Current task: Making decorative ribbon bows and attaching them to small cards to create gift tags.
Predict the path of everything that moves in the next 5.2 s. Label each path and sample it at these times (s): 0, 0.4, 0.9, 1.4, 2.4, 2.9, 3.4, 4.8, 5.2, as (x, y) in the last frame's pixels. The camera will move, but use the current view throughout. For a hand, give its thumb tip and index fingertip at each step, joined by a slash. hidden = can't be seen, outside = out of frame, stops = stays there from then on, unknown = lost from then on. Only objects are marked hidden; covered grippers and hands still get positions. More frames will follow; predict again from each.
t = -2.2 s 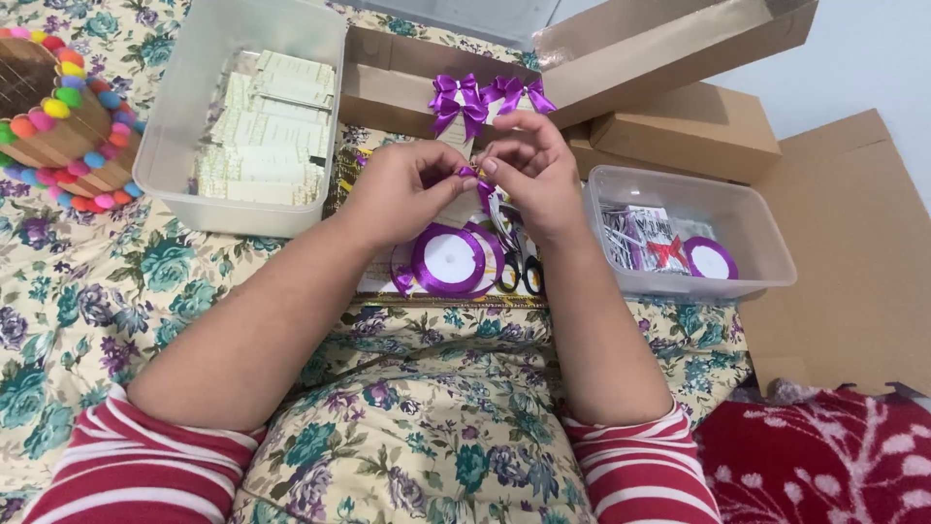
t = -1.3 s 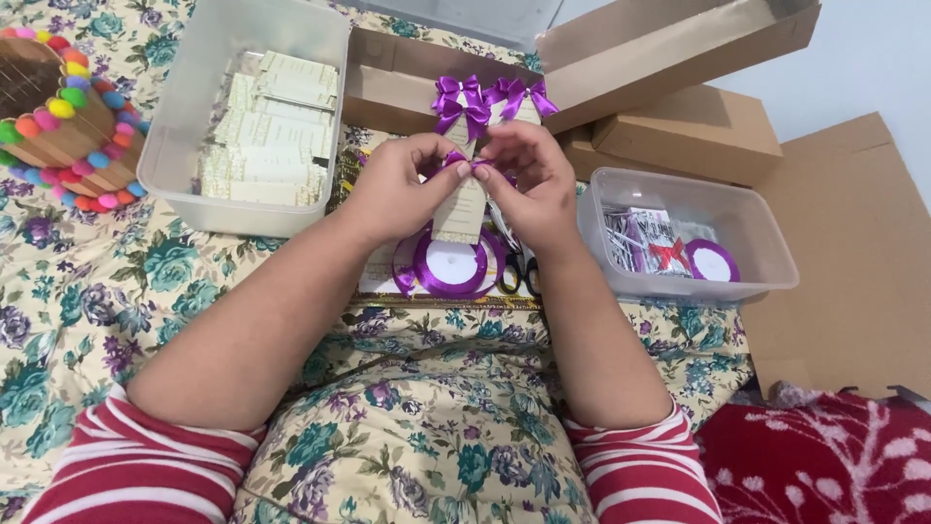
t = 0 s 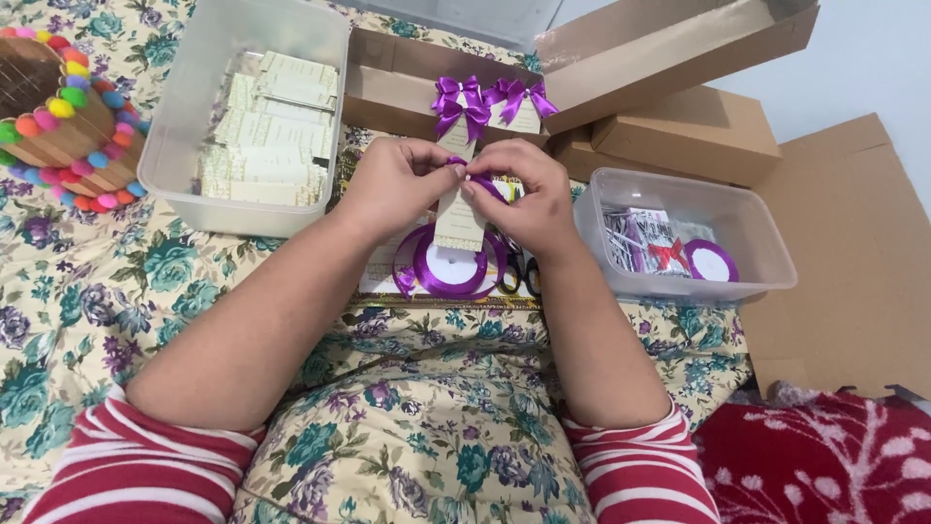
right hand: (463, 183)/(469, 171) (463, 175)/(468, 159) (467, 168)/(465, 161) (464, 170)/(462, 165) (467, 178)/(464, 176) (471, 172)/(474, 169) (467, 174)/(488, 161) (490, 164)/(503, 133) (485, 177)/(484, 149)

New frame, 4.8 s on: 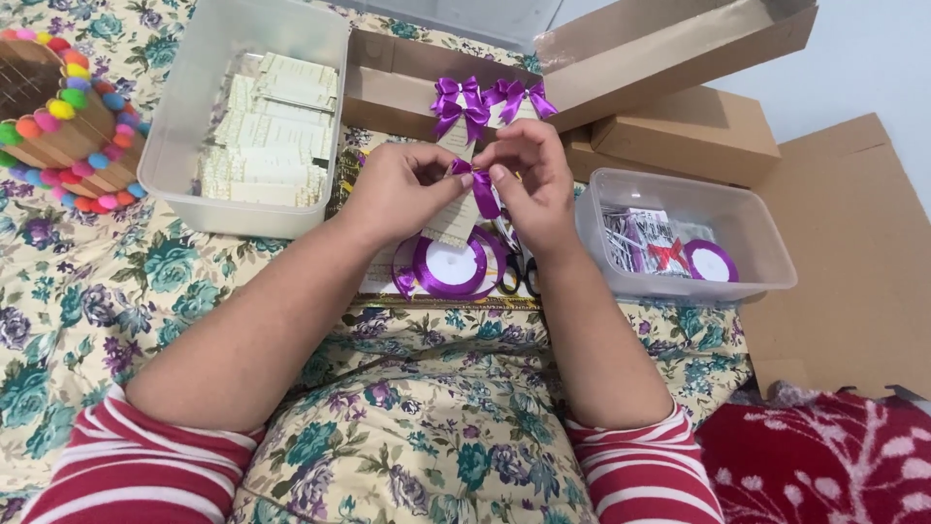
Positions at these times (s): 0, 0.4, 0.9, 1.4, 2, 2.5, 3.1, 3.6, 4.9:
cream card tag with purple bow: (460, 204) (457, 211) (456, 206) (459, 199) (452, 194) (556, 59) (472, 90) (466, 111) (460, 114)
left hand: (462, 186)/(465, 181) (462, 188)/(464, 183) (456, 179)/(460, 181) (456, 176)/(459, 170) (451, 168)/(452, 168) (446, 146)/(442, 115) (447, 162)/(446, 125) (448, 162)/(446, 127) (455, 169)/(466, 191)
right hand: (490, 164)/(503, 132) (485, 177)/(484, 149) (485, 187)/(454, 155) (477, 172)/(491, 138) (472, 181)/(484, 142) (597, 61)/(578, 43) (501, 79)/(490, 68) (522, 98)/(490, 47) (493, 170)/(485, 159)

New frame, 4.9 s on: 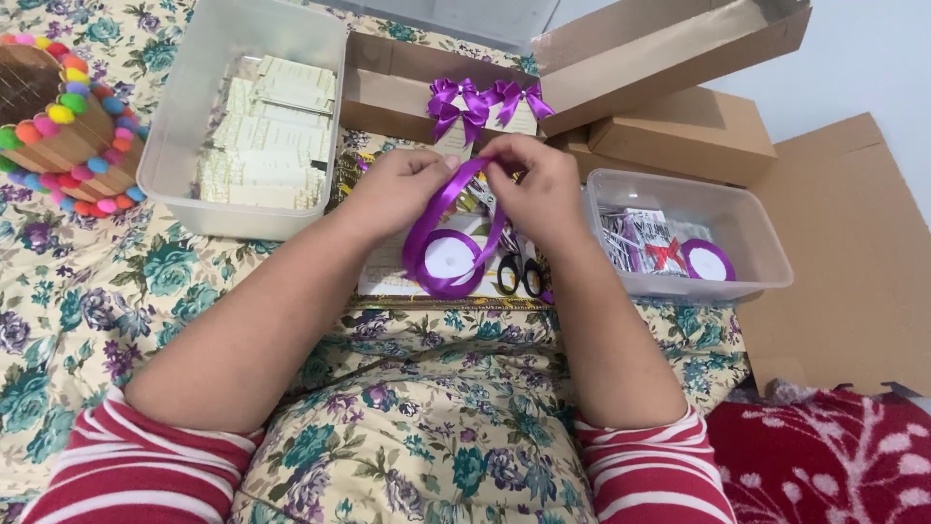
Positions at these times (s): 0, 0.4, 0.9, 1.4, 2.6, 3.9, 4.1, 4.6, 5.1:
left hand: (452, 169)/(462, 191) (450, 142)/(460, 131) (466, 194)/(465, 180) (470, 196)/(467, 189) (463, 211)/(468, 156) (458, 233)/(477, 210) (456, 232)/(475, 219) (454, 208)/(468, 185) (448, 196)/(473, 157)
right hand: (489, 170)/(481, 159) (469, 187)/(466, 169) (479, 160)/(471, 146) (495, 146)/(496, 139) (490, 159)/(502, 122) (505, 149)/(532, 116) (516, 140)/(535, 115) (520, 164)/(516, 147) (521, 275)/(526, 238)

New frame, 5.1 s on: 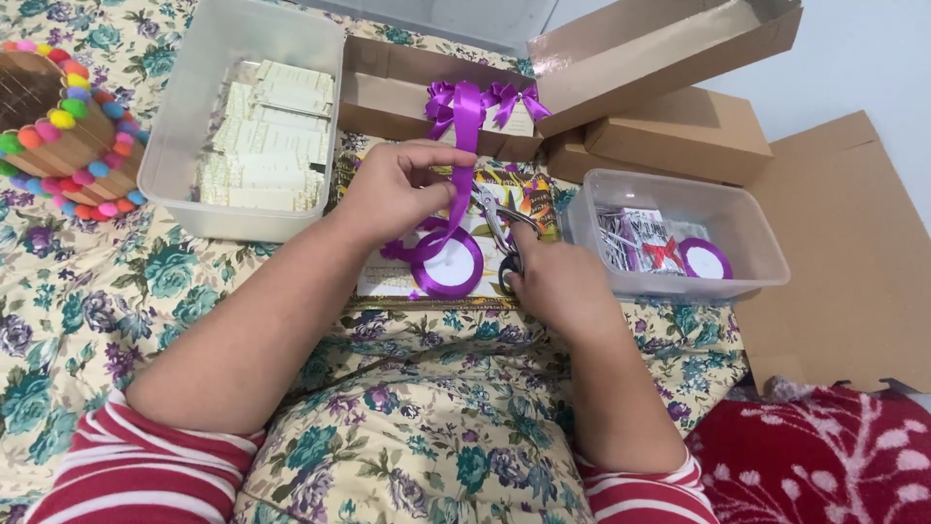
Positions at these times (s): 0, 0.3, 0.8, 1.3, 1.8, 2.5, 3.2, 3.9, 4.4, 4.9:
black-handled scissors: (509, 256) (513, 257) (541, 238) (539, 247) (543, 247) (573, 236) (557, 229) (525, 203) (585, 140) (588, 122)
left hand: (447, 198)/(471, 159) (462, 207)/(477, 161) (463, 207)/(476, 160) (462, 208)/(478, 163) (452, 188)/(470, 155) (460, 207)/(480, 166) (461, 205)/(489, 173) (454, 201)/(482, 172) (472, 215)/(487, 193) (474, 232)/(489, 206)
right hand: (519, 277)/(524, 240) (522, 279)/(520, 240) (557, 256)/(563, 238) (547, 257)/(553, 258) (545, 289)/(555, 263) (608, 263)/(601, 234) (497, 267)/(525, 231) (467, 234)/(498, 214) (525, 148)/(552, 140) (518, 128)/(552, 125)

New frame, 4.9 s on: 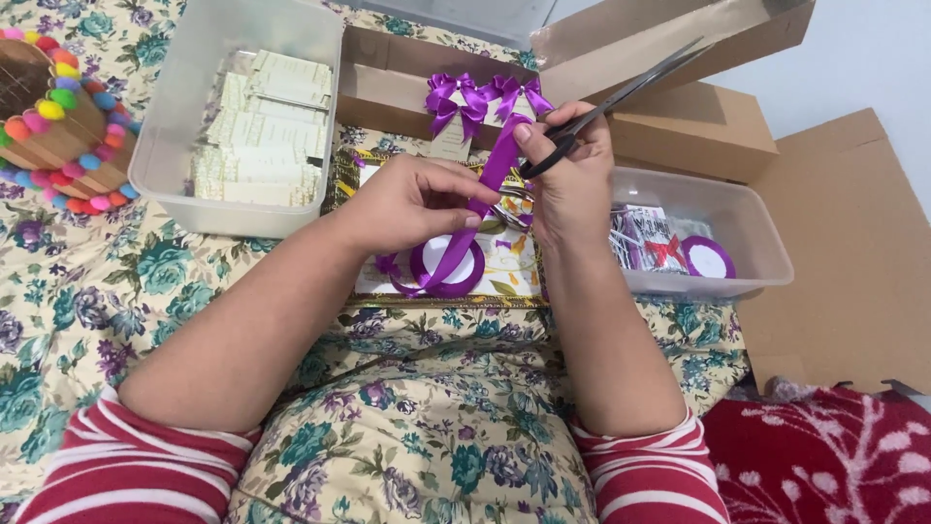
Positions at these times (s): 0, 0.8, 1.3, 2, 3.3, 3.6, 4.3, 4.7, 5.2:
black-handled scissors: (594, 115) (577, 108) (561, 265) (523, 278) (506, 275) (503, 272) (546, 160) (523, 167) (532, 181)
short purple ribbon strip: hidden hidden hidden hidden hidden hidden (486, 133) (468, 162) (473, 170)
left hand: (476, 227)/(492, 200) (465, 213)/(490, 190) (464, 222)/(486, 162) (460, 259)/(501, 215) (464, 266)/(503, 221) (464, 270)/(503, 222) (459, 198)/(495, 158) (431, 145)/(468, 103) (439, 143)/(433, 107)
right hand: (522, 120)/(556, 118) (521, 129)/(536, 106) (546, 303)/(554, 268) (525, 327)/(508, 288) (507, 325)/(492, 286) (503, 324)/(491, 286) (481, 191)/(509, 173) (479, 213)/(497, 190) (510, 213)/(519, 189)

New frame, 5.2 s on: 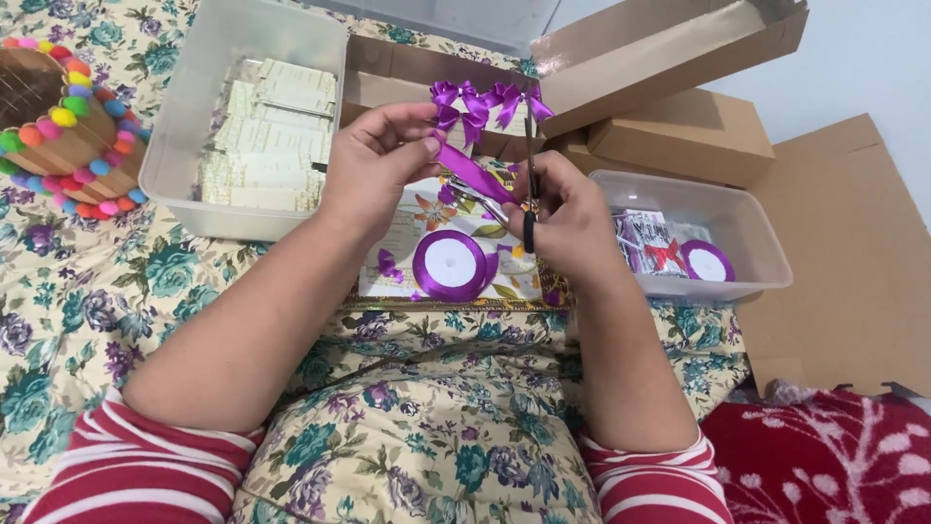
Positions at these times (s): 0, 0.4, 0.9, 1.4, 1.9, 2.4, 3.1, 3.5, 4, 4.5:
black-handled scissors: (529, 182) (507, 186) (509, 194) (544, 151) (558, 157) (550, 149) (548, 153) (503, 240) (517, 253) (508, 252)
short purple ribbon strip: (471, 172) (471, 201) (475, 213) (465, 199) (457, 188) (457, 193) (454, 191) (437, 183) (450, 194) (453, 203)
left hand: (437, 145)/(432, 110) (470, 187)/(477, 177) (462, 205)/(478, 193) (470, 207)/(473, 196) (461, 192)/(463, 195) (467, 198)/(472, 204) (460, 195)/(469, 198) (452, 193)/(459, 189) (463, 208)/(471, 203) (469, 218)/(474, 211)
right hand: (508, 214)/(516, 190) (494, 228)/(497, 198) (492, 230)/(496, 195) (497, 200)/(515, 167) (482, 187)/(520, 160) (486, 188)/(515, 167) (483, 187)/(508, 174) (477, 282)/(493, 254) (492, 295)/(506, 264) (486, 292)/(499, 266)

